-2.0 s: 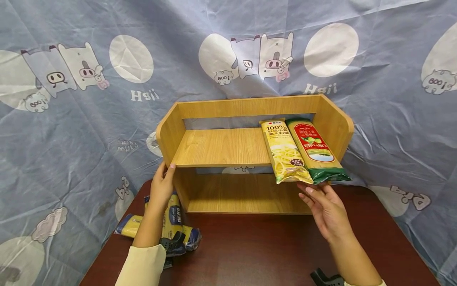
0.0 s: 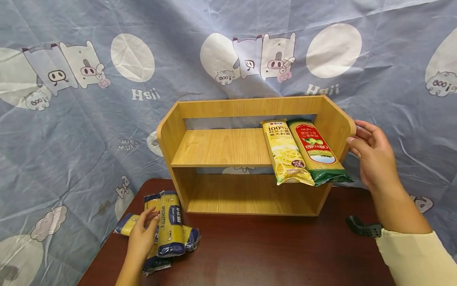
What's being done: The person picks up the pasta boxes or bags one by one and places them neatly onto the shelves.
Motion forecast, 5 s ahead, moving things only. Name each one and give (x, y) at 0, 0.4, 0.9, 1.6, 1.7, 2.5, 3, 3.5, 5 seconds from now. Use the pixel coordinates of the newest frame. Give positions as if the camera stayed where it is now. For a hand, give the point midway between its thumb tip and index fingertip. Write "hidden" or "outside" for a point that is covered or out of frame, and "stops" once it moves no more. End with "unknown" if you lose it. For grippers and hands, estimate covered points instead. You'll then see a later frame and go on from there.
blue and yellow spaghetti pack: (171, 222) (171, 222) (171, 222) (170, 222) (170, 222) (169, 224) (168, 225) (168, 223) (164, 214)
left hand: (160, 211) (160, 222) (163, 232) (173, 237) (173, 237) (171, 237) (168, 238) (170, 238) (166, 232)
right hand: (356, 130) (350, 122) stops

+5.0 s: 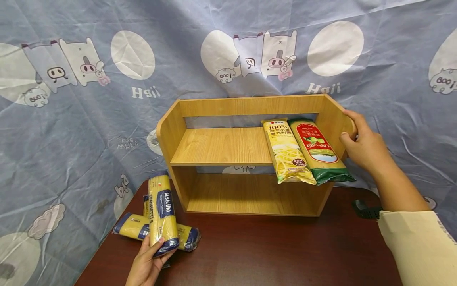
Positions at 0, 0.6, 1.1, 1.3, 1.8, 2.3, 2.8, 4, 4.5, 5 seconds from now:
blue and yellow spaghetti pack: (163, 212) (158, 205) (155, 201) (153, 199) (151, 194) (152, 190) (153, 187) (176, 189) (188, 188) (198, 189)
left hand: (165, 231) (161, 228) (160, 227) (159, 225) (158, 222) (159, 220) (162, 219) (178, 221) (189, 218) (197, 217)

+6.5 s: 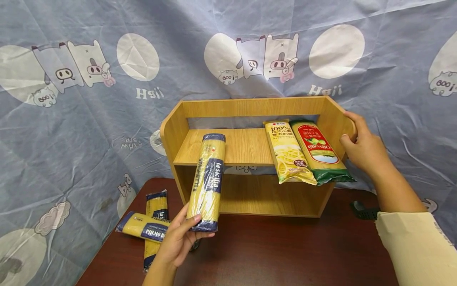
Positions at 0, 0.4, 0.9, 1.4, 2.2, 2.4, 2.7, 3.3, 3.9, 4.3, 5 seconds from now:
blue and yellow spaghetti pack: (208, 181) (211, 178) (213, 173) (217, 166) (222, 161) (223, 161) (222, 160) (225, 160) (233, 159) (239, 157) (250, 153)
left hand: (205, 206) (206, 202) (209, 195) (213, 187) (218, 179) (217, 179) (213, 181) (218, 181) (228, 179) (235, 177) (246, 172)

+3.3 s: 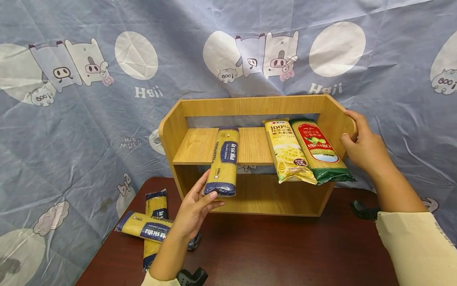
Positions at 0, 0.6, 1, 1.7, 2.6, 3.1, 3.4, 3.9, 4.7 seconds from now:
blue and yellow spaghetti pack: (224, 159) (233, 158) (239, 156) (249, 152) (260, 148) stops
left hand: (218, 181) (227, 179) (234, 176) (246, 171) (258, 166) (258, 166) (255, 169) (245, 178) (225, 202)

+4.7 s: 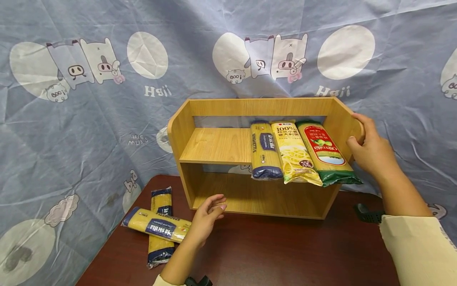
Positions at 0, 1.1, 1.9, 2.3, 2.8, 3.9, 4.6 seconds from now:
blue and yellow spaghetti pack: (162, 227) (162, 227) (162, 227) (164, 225) (166, 222) (158, 215) (157, 215)
left hand: (230, 201) (198, 223) (189, 231) (194, 231) (192, 233) (155, 224) (164, 230)

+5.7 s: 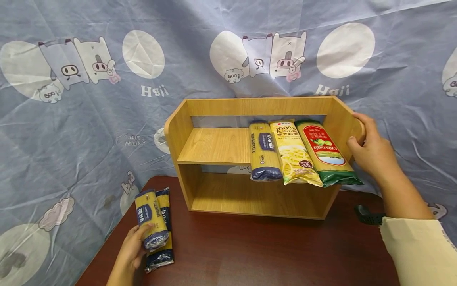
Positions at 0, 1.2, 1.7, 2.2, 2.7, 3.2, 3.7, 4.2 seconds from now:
blue and yellow spaghetti pack: (151, 218) (153, 208) (155, 199) (155, 193) (158, 190) (159, 188) (180, 185) (199, 185)
left hand: (155, 223) (154, 219) (154, 213) (156, 210) (159, 209) (159, 208) (177, 206) (196, 201)

